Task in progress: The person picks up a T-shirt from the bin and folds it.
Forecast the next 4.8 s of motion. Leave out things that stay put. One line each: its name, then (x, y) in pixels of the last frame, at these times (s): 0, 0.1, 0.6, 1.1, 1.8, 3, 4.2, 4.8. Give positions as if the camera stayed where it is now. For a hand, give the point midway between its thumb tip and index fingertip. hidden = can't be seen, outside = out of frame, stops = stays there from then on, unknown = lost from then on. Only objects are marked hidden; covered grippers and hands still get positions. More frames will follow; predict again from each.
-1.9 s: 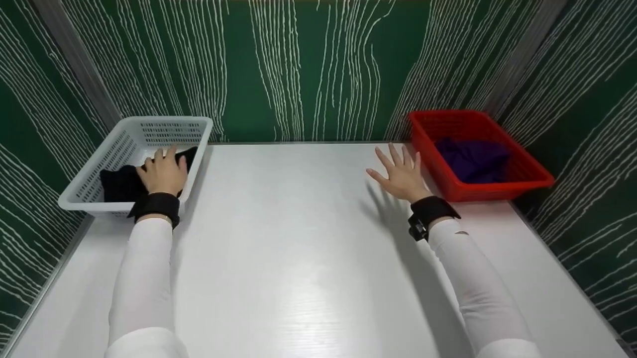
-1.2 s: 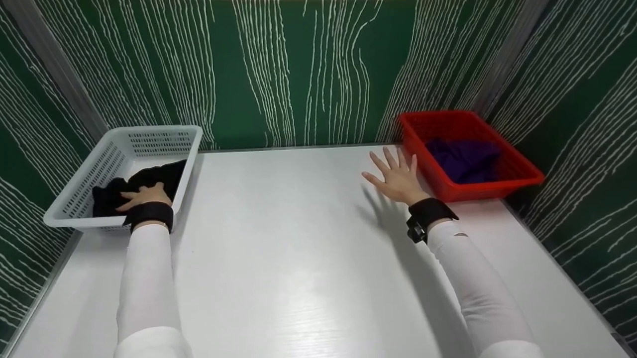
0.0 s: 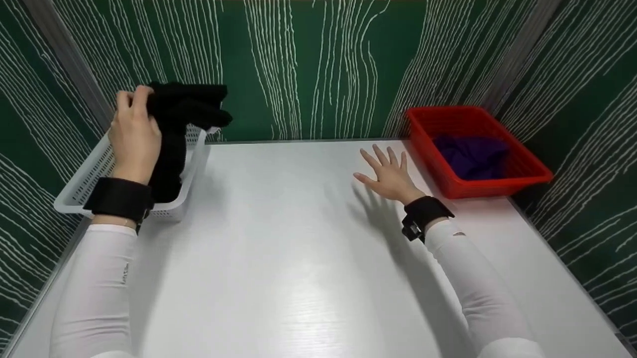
black T-shirt: (175, 121) (186, 115) (281, 167) (247, 200) (281, 215) (319, 246) (314, 247) (312, 247)
left hand: (163, 99) (178, 88) (294, 133) (315, 190) (237, 197) (270, 226) (243, 231) (270, 233)
right hand: (372, 161) (367, 160) (336, 160) (346, 194) (366, 206) (393, 199) (428, 229) (392, 227)

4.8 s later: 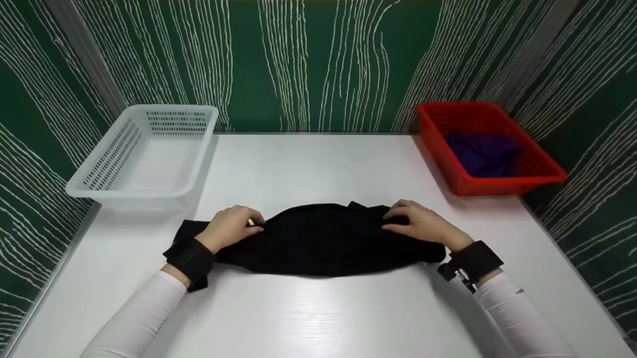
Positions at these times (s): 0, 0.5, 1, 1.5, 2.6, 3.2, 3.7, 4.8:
black T-shirt: (318, 240) (308, 239) (312, 245) (316, 248) (314, 248) (315, 247) (320, 247) (313, 168)
left hand: (276, 225) (260, 188) (270, 206) (267, 246) (259, 244) (250, 244) (210, 231) (240, 109)

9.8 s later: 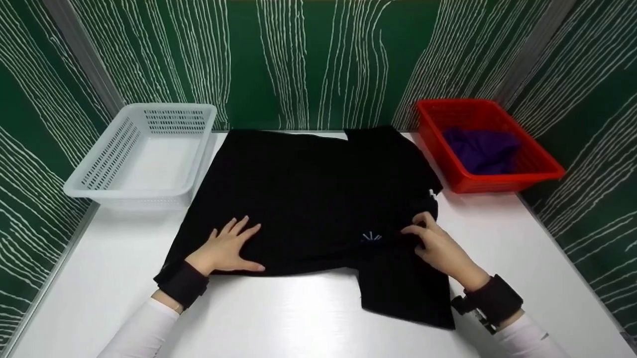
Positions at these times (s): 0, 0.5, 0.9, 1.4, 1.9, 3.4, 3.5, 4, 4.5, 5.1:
black T-shirt: (315, 206) (319, 210) (320, 212) (330, 218) (328, 213) (321, 202) (321, 202) (321, 201) (319, 200) (321, 207)
left hand: (273, 244) (273, 245) (261, 237) (273, 253) (278, 213) (264, 238) (264, 244) (260, 244) (252, 242) (244, 253)
right hand: (423, 238) (445, 265) (405, 235) (424, 226) (392, 208) (394, 242) (394, 255) (397, 272) (410, 248) (421, 272)

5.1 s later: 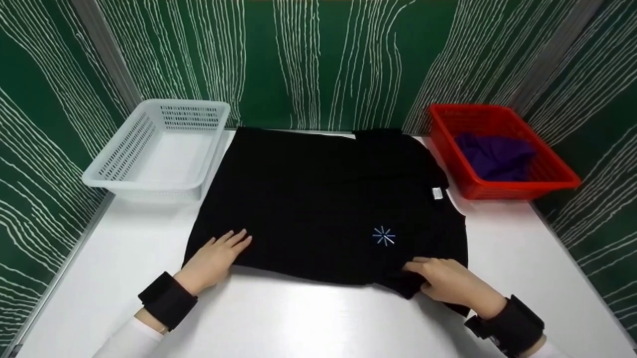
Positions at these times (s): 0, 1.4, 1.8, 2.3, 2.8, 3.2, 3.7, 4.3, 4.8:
black T-shirt: (328, 207) (335, 195) (333, 195) (333, 199) (334, 210) (333, 209) (336, 211) (333, 218) (333, 225)
left hand: (250, 249) (250, 174) (270, 218) (263, 224) (263, 241) (263, 242) (263, 232) (255, 244) (265, 229)
right hand: (427, 276) (451, 179) (413, 225) (415, 235) (418, 234) (401, 214) (414, 234) (417, 244) (411, 222)

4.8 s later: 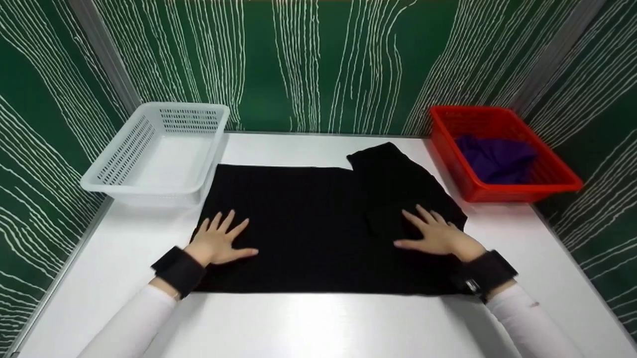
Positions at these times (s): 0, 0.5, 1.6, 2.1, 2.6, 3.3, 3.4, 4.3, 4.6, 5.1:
black T-shirt: (333, 229) (334, 230) (338, 246) (338, 246) (338, 247) (338, 247) (339, 247) (334, 234) (336, 241) (333, 243)
left hand: (264, 233) (279, 212) (283, 186) (280, 180) (278, 178) (273, 183) (271, 182) (246, 180) (233, 194) (228, 228)
right hand: (412, 226) (402, 212) (395, 179) (388, 170) (388, 169) (399, 176) (401, 173) (407, 182) (425, 194) (441, 254)

